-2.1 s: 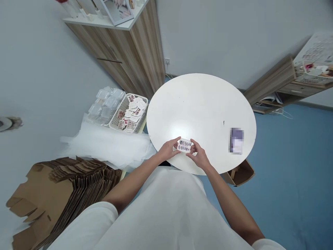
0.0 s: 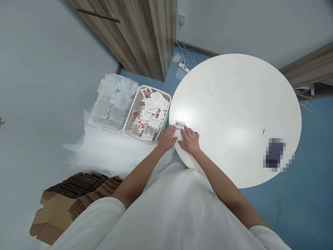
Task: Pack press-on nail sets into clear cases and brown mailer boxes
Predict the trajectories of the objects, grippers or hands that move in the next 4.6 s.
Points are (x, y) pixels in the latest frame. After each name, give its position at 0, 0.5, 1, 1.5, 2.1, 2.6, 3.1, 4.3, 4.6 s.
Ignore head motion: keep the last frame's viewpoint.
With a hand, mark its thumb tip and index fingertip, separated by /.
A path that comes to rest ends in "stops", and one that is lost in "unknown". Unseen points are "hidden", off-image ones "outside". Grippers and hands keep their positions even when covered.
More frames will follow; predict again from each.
clear hinged plastic case: hidden hidden hidden hidden hidden hidden (125, 120) (235, 188) (243, 172)
left hand: (177, 137)/(177, 128) (179, 140)/(177, 130) (180, 165)/(175, 156) (150, 178)/(145, 166) (91, 121)/(110, 115) (123, 108)/(125, 106) (121, 116)/(123, 114) (233, 190)/(226, 180) (240, 176)/(232, 169)
right hand: (180, 141)/(181, 131) (184, 148)/(185, 138) (201, 164)/(196, 159) (164, 161)/(161, 158) (131, 117)/(132, 107) (127, 112)/(125, 102) unknown

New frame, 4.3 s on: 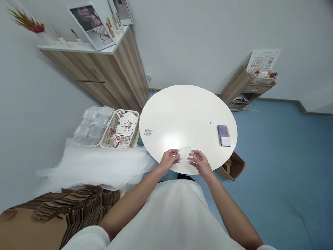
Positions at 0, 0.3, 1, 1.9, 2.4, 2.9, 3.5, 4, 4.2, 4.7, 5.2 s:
clear hinged plastic case: (185, 155) (192, 144) (191, 141) (190, 142) (192, 144) (194, 144) (195, 145) (195, 144) (195, 144) (191, 142) (188, 143)
left hand: (181, 155)/(179, 153) (188, 147)/(186, 146) (187, 142)/(186, 142) (185, 144)/(185, 146) (187, 153)/(186, 147) (193, 155)/(189, 137) (194, 157)/(191, 138) (193, 153)/(189, 138) (189, 151)/(187, 142) (186, 155)/(186, 149) (184, 154)/(183, 148)
right hand: (193, 156)/(192, 152) (196, 149)/(197, 149) (196, 138)/(193, 137) (194, 154)/(196, 137) (196, 153)/(195, 140) (197, 154)/(197, 142) (198, 155)/(198, 144) (200, 151)/(199, 141) (201, 149)/(198, 140) (197, 136)/(190, 139) (194, 150)/(194, 145)

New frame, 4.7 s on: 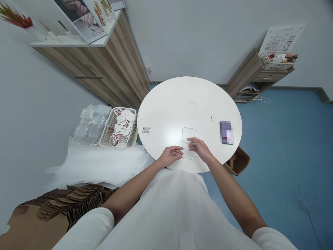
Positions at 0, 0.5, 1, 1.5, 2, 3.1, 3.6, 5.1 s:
white card of purple press-on nails: (147, 130) (147, 130) (147, 130) (147, 130) (147, 130) (147, 130) (146, 131) (165, 137)
left hand: (183, 157)/(184, 150) (182, 155)/(181, 148) (179, 155)/(179, 148) (181, 156)/(179, 149) (182, 157)/(179, 150) (165, 152)/(165, 147) (143, 136)/(142, 128) (164, 144)/(162, 132)
right hand: (195, 136)/(188, 139) (192, 151)/(193, 145) (190, 154)/(190, 148) (190, 154)/(191, 148) (189, 156)/(189, 150) (179, 149)/(181, 141) (152, 137)/(152, 128) (169, 144)/(170, 132)

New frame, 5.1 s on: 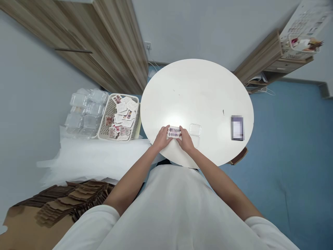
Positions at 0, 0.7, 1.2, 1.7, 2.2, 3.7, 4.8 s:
white card of purple press-on nails: (174, 132) (194, 142) (193, 142) (194, 142) (194, 143) (205, 153) (208, 152)
clear hinged plastic case: (194, 135) (194, 135) (194, 135) (194, 135) (194, 138) (206, 146) (208, 152)
left hand: (172, 139)/(171, 127) (190, 148)/(190, 137) (190, 148)/(190, 137) (190, 148)/(189, 136) (189, 144)/(189, 139) (197, 152)/(196, 147) (203, 155)/(201, 148)
right hand: (178, 139)/(179, 126) (197, 149)/(197, 137) (197, 148)/(197, 137) (197, 148)/(198, 136) (199, 145)/(199, 138) (216, 143)/(210, 138) (216, 149)/(212, 142)

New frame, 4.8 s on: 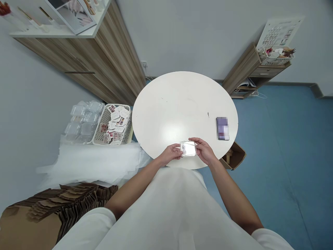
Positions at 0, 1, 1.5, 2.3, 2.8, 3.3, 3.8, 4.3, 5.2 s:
white card of purple press-on nails: (188, 149) (193, 144) (176, 142) (142, 128) stops
clear hinged plastic case: (188, 149) (193, 144) (176, 142) (142, 128) stops
left hand: (183, 152)/(184, 147) (189, 150)/(188, 156) (176, 151)/(170, 141) (142, 134)/(139, 127) (142, 134)/(138, 127) (142, 135)/(138, 127) (142, 135)/(135, 127) (140, 148)/(132, 142) (105, 165)/(108, 163)
right hand: (195, 146)/(192, 140) (198, 147)/(200, 138) (182, 147)/(182, 135) (145, 134)/(148, 123) (145, 134)/(149, 123) (146, 133)/(149, 123) (147, 137)/(152, 126) (158, 146)/(160, 135) (111, 165)/(108, 159)

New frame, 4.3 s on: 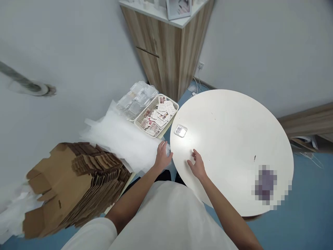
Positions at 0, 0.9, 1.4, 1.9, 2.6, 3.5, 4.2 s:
white foam wrapping sheet: hidden (121, 139) (120, 138) (125, 136) (157, 133) (227, 171) (219, 159)
left hand: (172, 153)/(167, 142) (136, 149)/(137, 147) (134, 151)/(138, 150) (136, 153)/(134, 151) (157, 142)/(151, 133) (215, 171)/(206, 147) (203, 165)/(201, 150)
right hand: (189, 161)/(194, 150) (139, 151)/(138, 142) (140, 156)/(134, 153) (138, 142)/(135, 137) (177, 139)/(170, 128) (264, 165)/(267, 153) (211, 179)/(218, 169)

